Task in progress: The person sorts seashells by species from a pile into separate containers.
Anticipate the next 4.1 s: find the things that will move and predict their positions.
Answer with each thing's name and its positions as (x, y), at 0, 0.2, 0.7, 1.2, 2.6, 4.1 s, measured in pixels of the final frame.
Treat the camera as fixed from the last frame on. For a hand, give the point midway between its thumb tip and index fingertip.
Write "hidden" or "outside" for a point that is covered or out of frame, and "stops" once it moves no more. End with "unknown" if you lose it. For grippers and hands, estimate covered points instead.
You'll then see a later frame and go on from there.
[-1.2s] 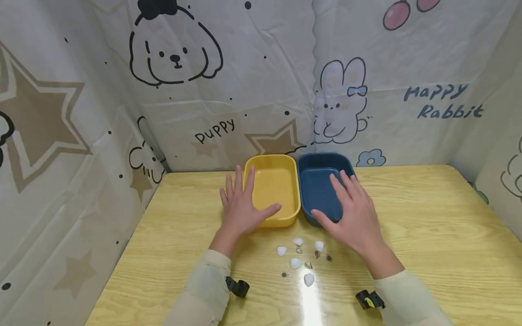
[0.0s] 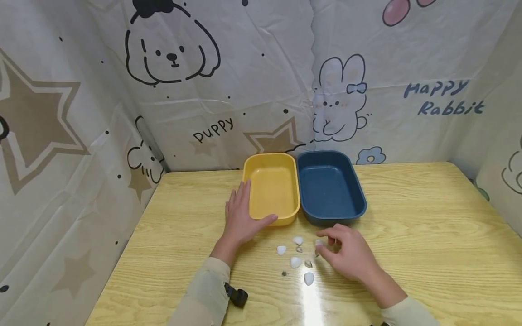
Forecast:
white seashell: (319, 244) (319, 244) (319, 244) (319, 242) (319, 240) (291, 186)
right hand: (314, 239) (317, 240) (317, 241) (317, 240) (317, 238) (292, 187)

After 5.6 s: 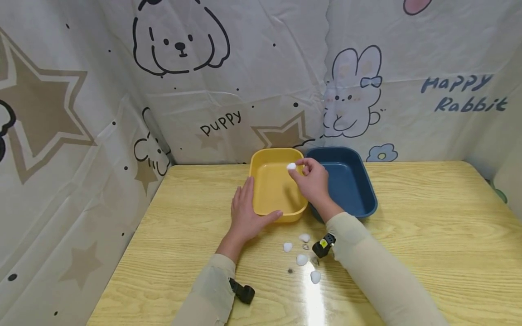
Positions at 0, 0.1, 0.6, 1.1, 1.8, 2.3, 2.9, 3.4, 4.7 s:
white seashell: (291, 167) (292, 166) (295, 196) stops
right hand: (292, 167) (292, 167) (292, 167) (293, 163) (297, 169) (298, 185) (301, 206) (306, 223) (307, 235)

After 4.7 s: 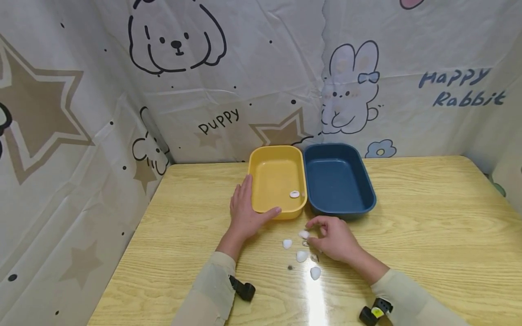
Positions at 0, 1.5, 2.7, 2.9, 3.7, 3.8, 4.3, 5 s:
white seashell: (304, 235) (304, 234) (293, 202) (288, 195) (282, 170) stops
right hand: (306, 232) (304, 234) (292, 204) (289, 196) (283, 173) stops

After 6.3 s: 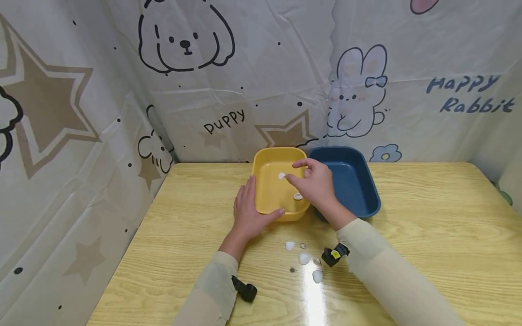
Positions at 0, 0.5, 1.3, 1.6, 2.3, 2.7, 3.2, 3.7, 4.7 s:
right hand: (288, 171) (289, 180) (292, 212) (292, 223) (290, 237) (290, 242) (289, 246) stops

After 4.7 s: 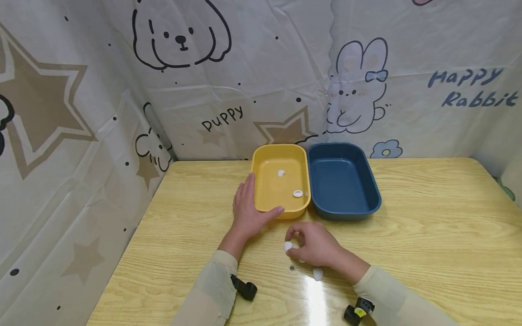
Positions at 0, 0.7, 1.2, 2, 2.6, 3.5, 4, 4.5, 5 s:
white seashell: (288, 245) (289, 247) (289, 241) (285, 217) (281, 188) (283, 165) (286, 167) (286, 167) (284, 190)
right hand: (286, 244) (287, 246) (287, 241) (283, 218) (280, 189) (282, 166) stops

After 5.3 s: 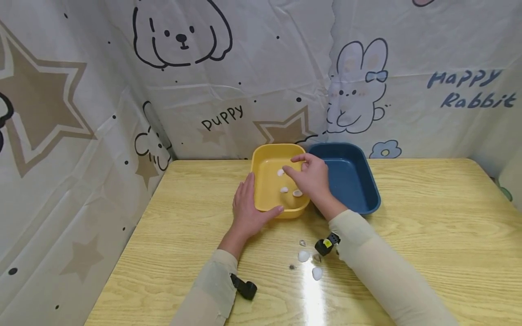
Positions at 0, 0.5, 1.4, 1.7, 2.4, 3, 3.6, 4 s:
right hand: (287, 164) (288, 171) (297, 205) (298, 218) (301, 245) (301, 254) stops

